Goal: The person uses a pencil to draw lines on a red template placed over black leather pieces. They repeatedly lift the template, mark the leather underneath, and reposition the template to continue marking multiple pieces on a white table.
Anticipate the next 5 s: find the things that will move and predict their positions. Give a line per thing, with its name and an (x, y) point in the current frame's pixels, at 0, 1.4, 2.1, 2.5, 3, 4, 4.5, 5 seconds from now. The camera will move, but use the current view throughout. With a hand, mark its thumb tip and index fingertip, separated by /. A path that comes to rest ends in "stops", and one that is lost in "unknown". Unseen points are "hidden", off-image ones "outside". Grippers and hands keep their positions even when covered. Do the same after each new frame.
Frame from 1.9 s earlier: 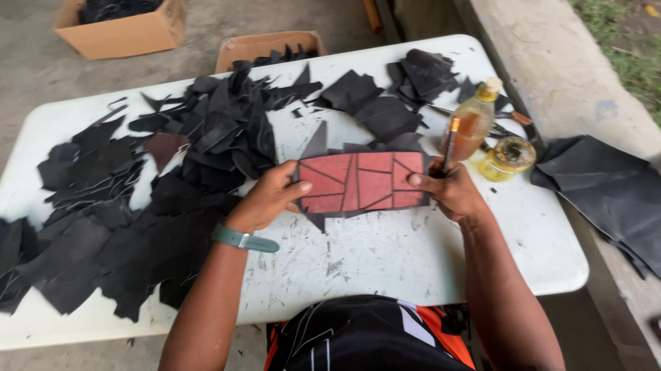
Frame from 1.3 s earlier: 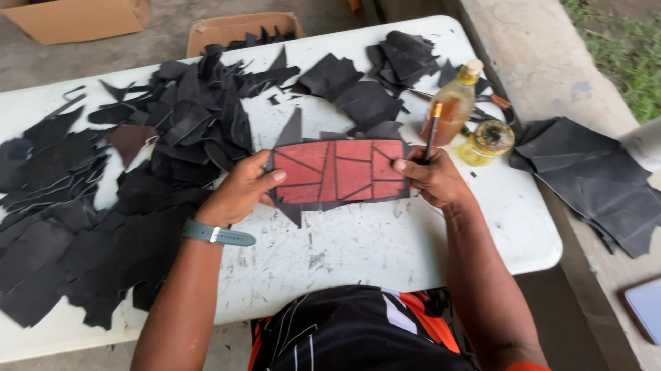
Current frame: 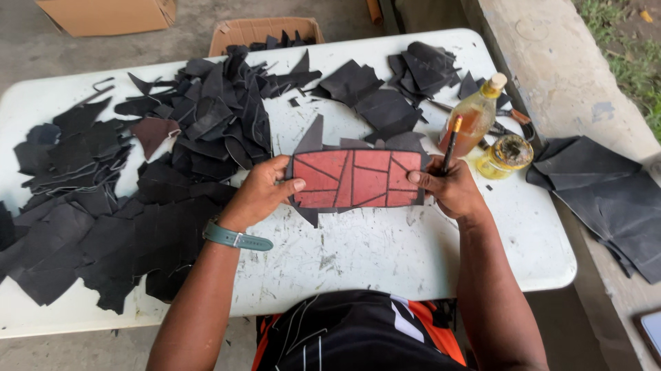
red template with black lines: (356, 178) (365, 222) (363, 225) (375, 225) (396, 214) (394, 214) (392, 217) (364, 231)
black pencil with eraser: (450, 146) (436, 190) (430, 188) (412, 163) (315, 202) (311, 200) (306, 215) (320, 181)
black leather patchwork with pointed triangular end: (353, 145) (360, 194) stops
left hand: (302, 183)/(307, 171) (317, 227)/(308, 191) (324, 229)/(373, 217) (376, 241)/(388, 229) (392, 253)/(379, 250) (392, 254)/(383, 240) (395, 248)/(388, 222) (398, 254)/(393, 225)
right hand: (410, 175)/(423, 182) (414, 223)/(433, 195) (411, 227)/(422, 197) (384, 169)/(382, 169) (306, 230)/(311, 223) (303, 227)/(312, 220) (306, 232)/(314, 225) (316, 204)/(320, 200)

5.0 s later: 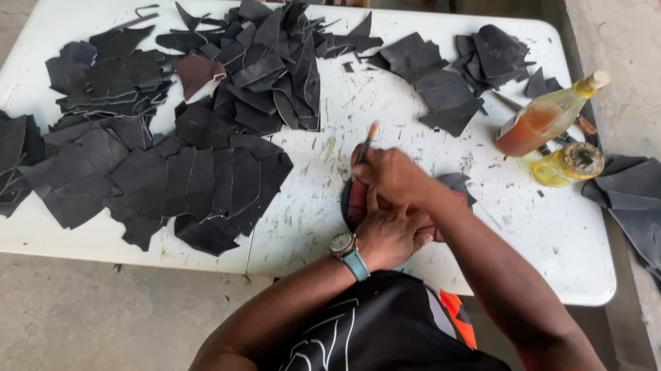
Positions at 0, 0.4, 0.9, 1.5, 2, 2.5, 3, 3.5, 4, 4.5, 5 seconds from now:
red template with black lines: (398, 206) (406, 205) (405, 204) (400, 201) (395, 201) (411, 204) (404, 198) stops
black pencil with eraser: (366, 146) (429, 145) (477, 153) (388, 121) (387, 138) (414, 143) (469, 149) (504, 158) (507, 216) (496, 199) (503, 215)
left hand: (430, 235)/(428, 205) (426, 234)/(429, 199) (432, 232)/(439, 199) (437, 236)/(443, 202) (437, 238)/(441, 206) (437, 236)/(443, 201) (434, 236)/(439, 206) (437, 231)/(453, 203) stops
right hand: (357, 169)/(361, 167) (416, 167)/(419, 171) (468, 174)/(471, 169) (375, 150)/(379, 146) (367, 166)/(371, 162) (401, 171)/(414, 172) (451, 180)/(453, 176) (474, 179)/(480, 176) (477, 226)/(477, 224) (475, 203)/(479, 197) (472, 235)/(474, 230)

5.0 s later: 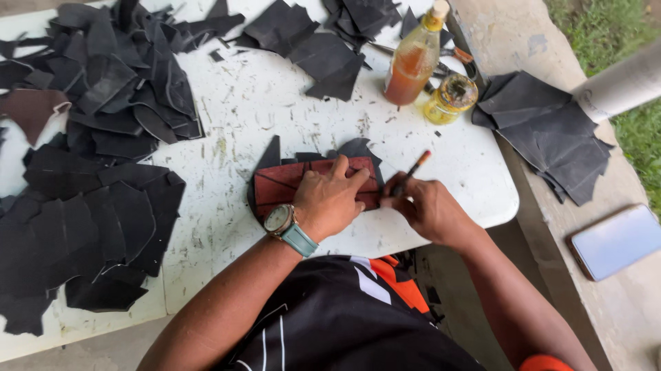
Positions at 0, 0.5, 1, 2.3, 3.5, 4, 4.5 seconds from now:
black pencil with eraser: (409, 174) (410, 183) (406, 171) (416, 184) (408, 199) (391, 198) (383, 200)
left hand: (361, 208)/(364, 169) (362, 208)/(364, 170) (363, 208)/(366, 169) (361, 207)/(364, 168) (354, 207)/(363, 172) (340, 199)/(362, 174) (329, 207)/(352, 185)
right hand: (387, 202)/(388, 197) (388, 201)/(387, 196) (391, 195)/(390, 191) (387, 201)/(389, 193) (382, 215)/(380, 206) (373, 217)/(373, 206) (353, 218)/(356, 208)

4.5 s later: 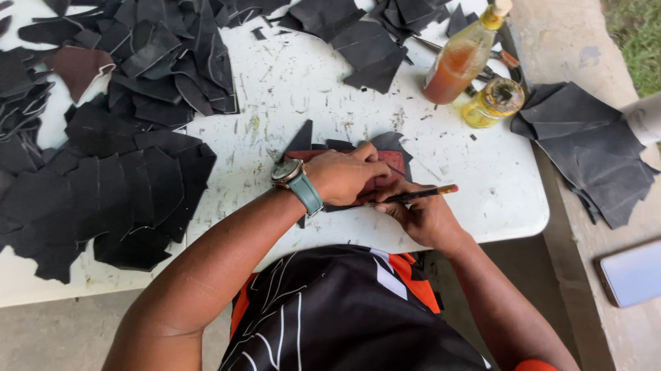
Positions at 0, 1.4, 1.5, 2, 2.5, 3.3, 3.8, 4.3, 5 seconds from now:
red template with black lines: (346, 175) (362, 179) (359, 179) (354, 184) (344, 181) (349, 215) (353, 163) stops
black pencil with eraser: (415, 195) (377, 207) (377, 210) (342, 216) (379, 203) (380, 187) (280, 156) (290, 162) (291, 165)
left hand: (357, 196)/(383, 176) (322, 193)/(367, 185) (313, 192)/(371, 185) (326, 190)/(365, 186) (309, 193)/(362, 184) (364, 232)/(376, 211) (377, 223)/(358, 201) stops
right hand: (382, 209)/(385, 200) (346, 218)/(347, 208) (346, 219)/(347, 208) (309, 217)/(303, 210) (352, 216)/(349, 208) (353, 182)/(349, 179) (270, 183)/(288, 175) (281, 190)/(295, 187) (279, 189)/(290, 186)

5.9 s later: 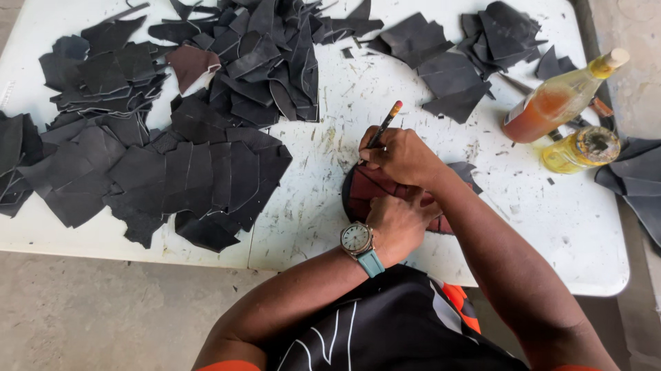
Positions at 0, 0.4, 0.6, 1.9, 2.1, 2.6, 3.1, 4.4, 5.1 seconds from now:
red template with black lines: (398, 196) (403, 195) (405, 196) (366, 94) (371, 111) (361, 100) (361, 100) (361, 100) (346, 97)
black pencil with eraser: (381, 128) (487, 148) (520, 159) (438, 168) (481, 177) (546, 139) (519, 170) (555, 203) (366, 81)
black leather patchwork with pointed triangular end: (460, 173) (460, 173) (460, 173) (419, 212) (446, 230) (444, 168) (428, 173) (623, 185) (623, 185)
left hand: (417, 221)/(439, 202) (435, 224)/(435, 203) (440, 230)/(453, 191) (345, 147)/(337, 122) (354, 143)/(340, 121) (373, 154)/(384, 133) (361, 143)/(381, 139) (388, 259)/(396, 227) (282, 182)/(257, 169)
right hand: (369, 154)/(369, 156) (458, 166)/(459, 167) (484, 174)/(485, 178) (426, 216)/(446, 189) (445, 220)/(460, 189) (487, 179)/(501, 149) (493, 185)/(490, 169) (528, 212)/(532, 203) (354, 115)/(380, 71)

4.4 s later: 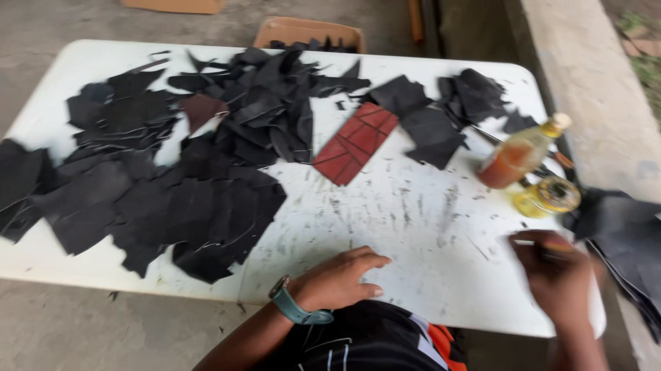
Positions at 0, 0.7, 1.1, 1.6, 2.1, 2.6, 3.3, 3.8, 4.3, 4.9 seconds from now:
red template with black lines: (355, 143) (348, 140) (347, 131) (379, 145) (379, 145) (379, 145) (379, 145) (364, 139) (346, 152) (343, 153)
black pencil with eraser: (542, 246) (367, 127) (333, 161) (345, 190) (272, 173) (314, 136) (451, 207) (373, 126) (356, 121) (346, 101)
black leather patchwork strip with jagged edges: (188, 213) (188, 213) (188, 213) (188, 213) (211, 205) (219, 182) (383, 228) (372, 226) (365, 231) (365, 219)
left hand: (381, 291)/(389, 260) (283, 212)/(261, 198) (320, 199)/(320, 197) (192, 242)/(154, 220) (172, 216)/(132, 207) (146, 206)/(124, 198) (322, 217)/(324, 201) (324, 215)/(327, 199) (322, 226)/(326, 210) (317, 213)/(324, 201)
right hand: (517, 254)/(521, 245) (355, 155)/(379, 119) (334, 174)/(329, 139) (339, 208)/(348, 192) (273, 202)/(286, 170) (294, 177)/(298, 151) (441, 224)/(446, 212) (370, 154)/(391, 137) (344, 156)/(377, 120) (347, 135)/(361, 113)

